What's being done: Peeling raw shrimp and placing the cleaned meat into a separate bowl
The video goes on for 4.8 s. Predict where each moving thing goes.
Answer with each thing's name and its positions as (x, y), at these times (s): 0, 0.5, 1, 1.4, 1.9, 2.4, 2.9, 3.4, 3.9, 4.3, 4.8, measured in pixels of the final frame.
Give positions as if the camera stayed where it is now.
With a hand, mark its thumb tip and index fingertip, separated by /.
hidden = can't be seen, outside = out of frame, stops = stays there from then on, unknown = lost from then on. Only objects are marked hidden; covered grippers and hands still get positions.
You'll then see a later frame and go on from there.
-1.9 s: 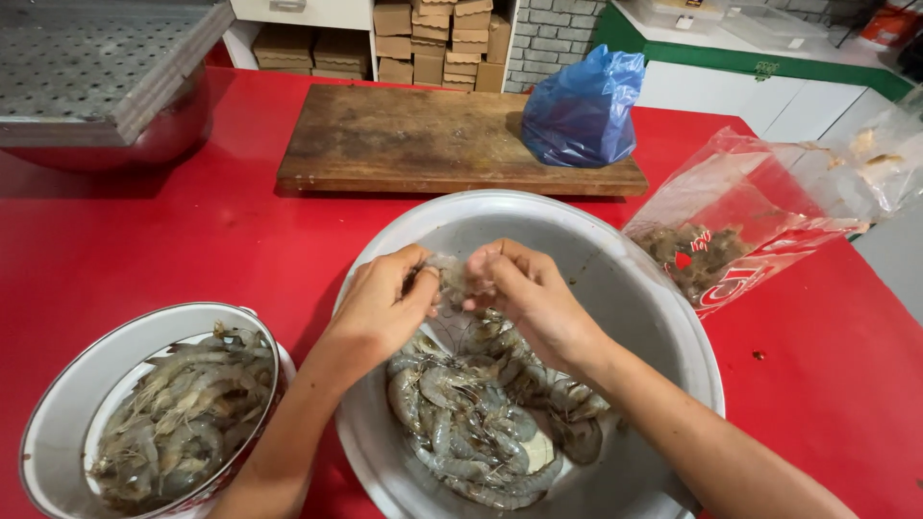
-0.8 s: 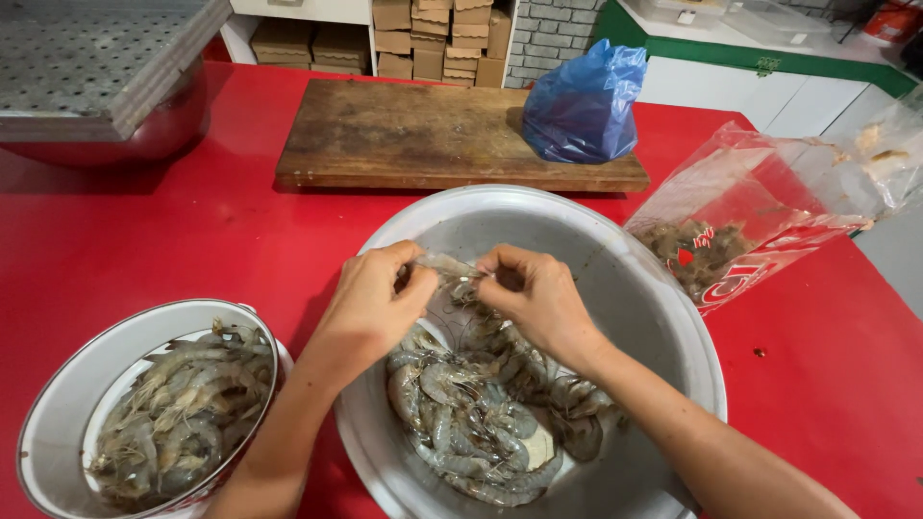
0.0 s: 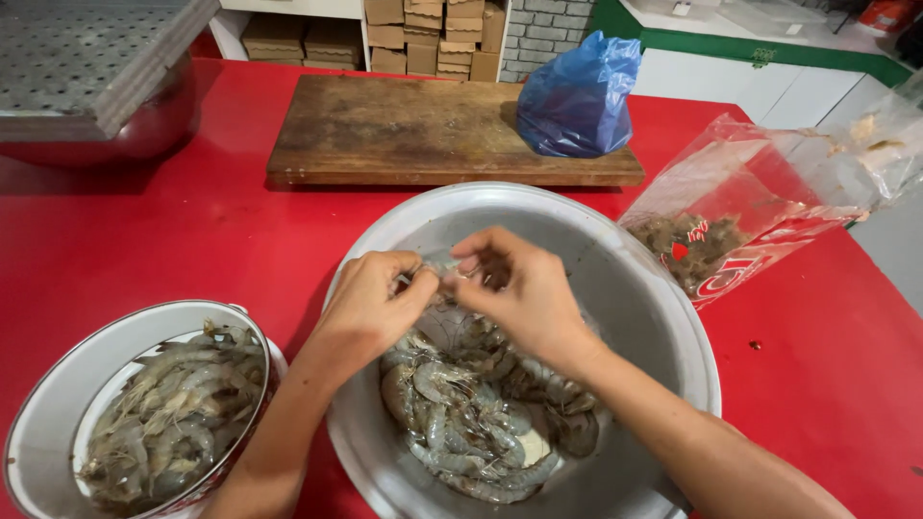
raw grey shrimp: (443, 271) (450, 278) (446, 293) (451, 287) (463, 281) (454, 271) (455, 269) (451, 274) (449, 276) (429, 268) (432, 280)
left hand: (430, 277)/(423, 307) (441, 288)/(443, 317) (453, 301)/(466, 318) (450, 295)/(445, 321) (475, 312)/(445, 304) (455, 296)/(442, 305) (443, 285)/(432, 309) (456, 289)/(442, 292) (441, 275)/(431, 295) (413, 256)/(413, 285) (411, 256)/(423, 277)
right hand: (451, 286)/(456, 256) (458, 283)/(455, 280) (455, 295)/(461, 295) (452, 296)/(446, 300) (463, 272)/(470, 287) (448, 273)/(456, 290) (465, 281)/(458, 285) (471, 276)/(469, 290) (467, 277)/(470, 293) (473, 284)/(476, 295) (449, 294)/(455, 277)

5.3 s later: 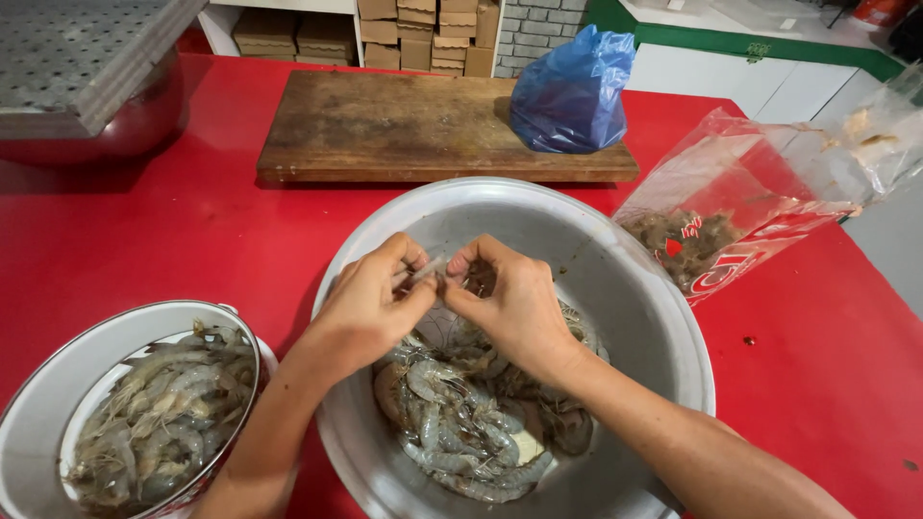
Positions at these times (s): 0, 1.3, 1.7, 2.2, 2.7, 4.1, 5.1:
raw grey shrimp: (427, 272) (423, 281) (418, 283) (297, 258) hidden hidden hidden
raw grey shrimp: hidden hidden hidden hidden hidden (475, 315) (458, 306)
left hand: (432, 292)/(425, 284) (430, 299)/(429, 273) (426, 298)/(436, 277) (310, 258)/(332, 242) (186, 348)/(183, 333) (459, 319)/(461, 302) (449, 326)/(442, 308)
right hand: (446, 286)/(455, 279) (453, 286)/(446, 279) (477, 258)/(476, 251) (717, 71)/(695, 89) (635, 202)/(614, 183) (458, 297)/(467, 311) (458, 287)/(463, 300)

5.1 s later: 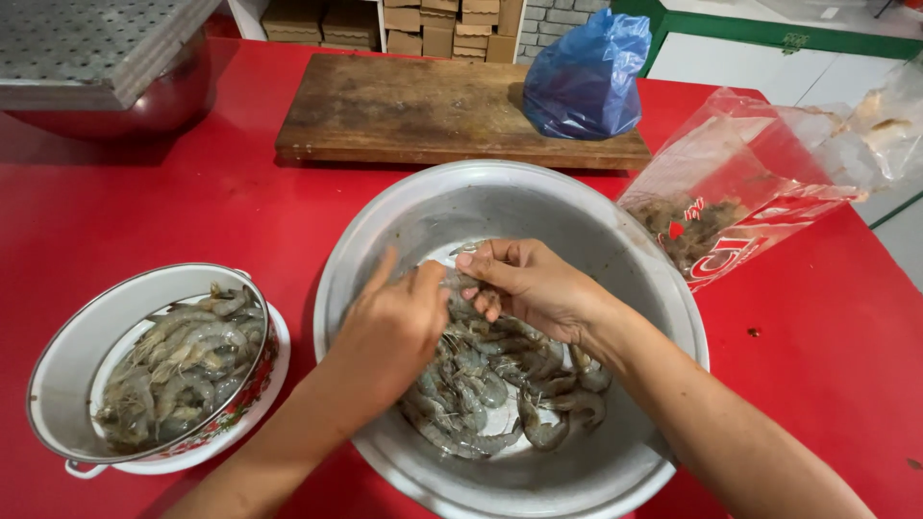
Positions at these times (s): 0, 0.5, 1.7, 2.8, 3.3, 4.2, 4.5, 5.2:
raw grey shrimp: (459, 278) (436, 284) (450, 290) (435, 283) (436, 285) (421, 288) (430, 283) (431, 291)
left hand: (448, 295)/(443, 279) (431, 296)/(429, 297) (430, 304)/(445, 289) (426, 290)/(437, 283) (412, 292)/(419, 304) (413, 293)/(421, 307) (438, 293)/(435, 301) (431, 303)/(425, 321)
right hand: (460, 261)/(465, 275) (447, 289)/(448, 269) (457, 285)/(464, 289) (462, 292)/(453, 278) (458, 289)/(470, 289) (532, 183)/(520, 198) (862, 81)/(821, 91) (447, 312)/(456, 294)

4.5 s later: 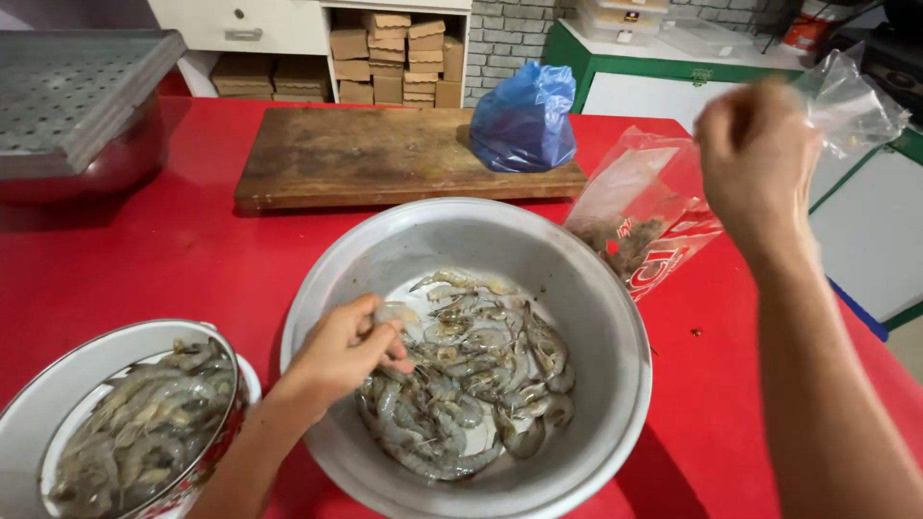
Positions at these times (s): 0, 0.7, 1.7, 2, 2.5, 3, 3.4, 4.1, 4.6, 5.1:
raw grey shrimp: (394, 316) (396, 323) (406, 321) (403, 328) (401, 319) (414, 326) (412, 310) (418, 305) (416, 307) (409, 313)
left hand: (402, 325)/(401, 333) (396, 334)/(392, 353) (400, 332)/(421, 348) (400, 334)/(412, 352) (398, 325)/(416, 340) (414, 327)/(434, 343) (416, 320)/(399, 294) (401, 318)/(405, 327) (402, 329)/(401, 337) (396, 327)/(409, 340)
right hand: (730, 115)/(703, 124) (413, 342)/(419, 324) (425, 327)/(415, 313) (423, 331)/(417, 318) (424, 323)/(411, 310) (426, 316)/(413, 307) (431, 309)/(431, 300) (427, 319)/(433, 313) stops

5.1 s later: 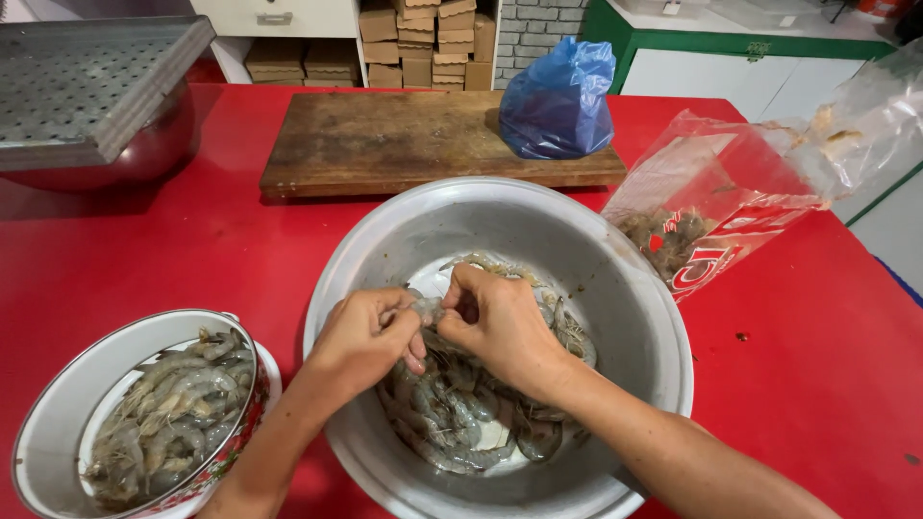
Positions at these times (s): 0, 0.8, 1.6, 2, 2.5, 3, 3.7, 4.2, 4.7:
raw grey shrimp: (427, 308) (437, 298) (413, 306) (413, 309) (414, 302) (435, 310) (432, 312) (416, 311) (427, 343)
left hand: (413, 322)/(427, 336) (424, 316)/(428, 326) (406, 300)/(409, 328) (406, 303)/(414, 324) (417, 311)/(411, 311) (400, 313)/(416, 329) (423, 320)/(431, 331) (424, 313)/(410, 345) (418, 331)/(415, 353)
right hand: (448, 317)/(452, 313) (434, 299)/(436, 296) (430, 294)/(430, 290) (436, 300)/(429, 297) (424, 304)/(433, 306) (439, 307)/(454, 314) (443, 293)/(437, 303) (429, 330)/(439, 323) (429, 326)/(454, 335)

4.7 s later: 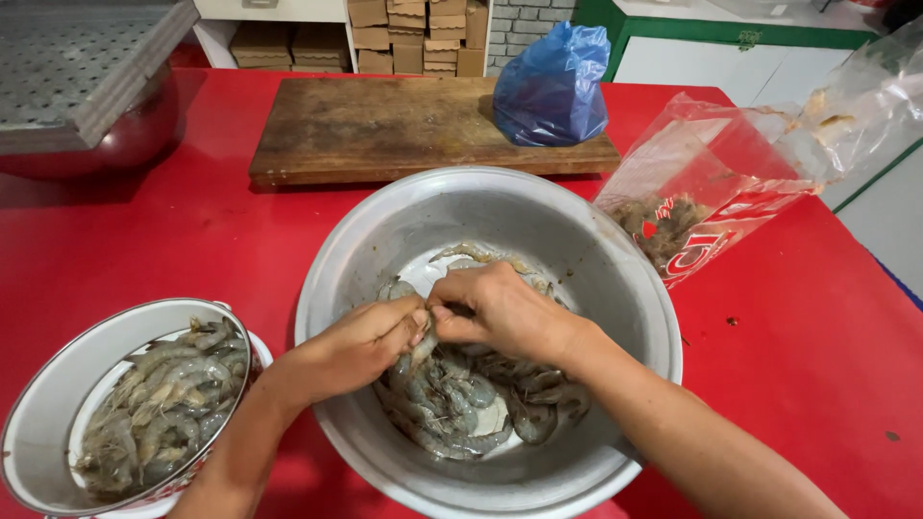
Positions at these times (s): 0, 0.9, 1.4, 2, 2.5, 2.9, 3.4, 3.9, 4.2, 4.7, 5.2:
raw grey shrimp: (424, 332) (449, 317) (399, 282) (141, 323) hidden hidden hidden hidden hidden hidden hidden
left hand: (414, 320)/(412, 342) (432, 306)/(412, 337) (380, 273)/(389, 305) (111, 316)/(135, 358) (204, 341)/(213, 349) (385, 295)/(381, 301) (398, 304)/(388, 298) (393, 304)/(392, 305) stops
right hand: (426, 314)/(451, 323) (433, 291)/(455, 314) (564, 157)/(540, 177) (758, 144)/(753, 131) (698, 100)/(696, 79) (422, 327)/(428, 320) (424, 282)/(423, 275) (415, 296)/(425, 295) (418, 277)/(412, 295) (412, 298)/(416, 299) (404, 305)/(410, 300)

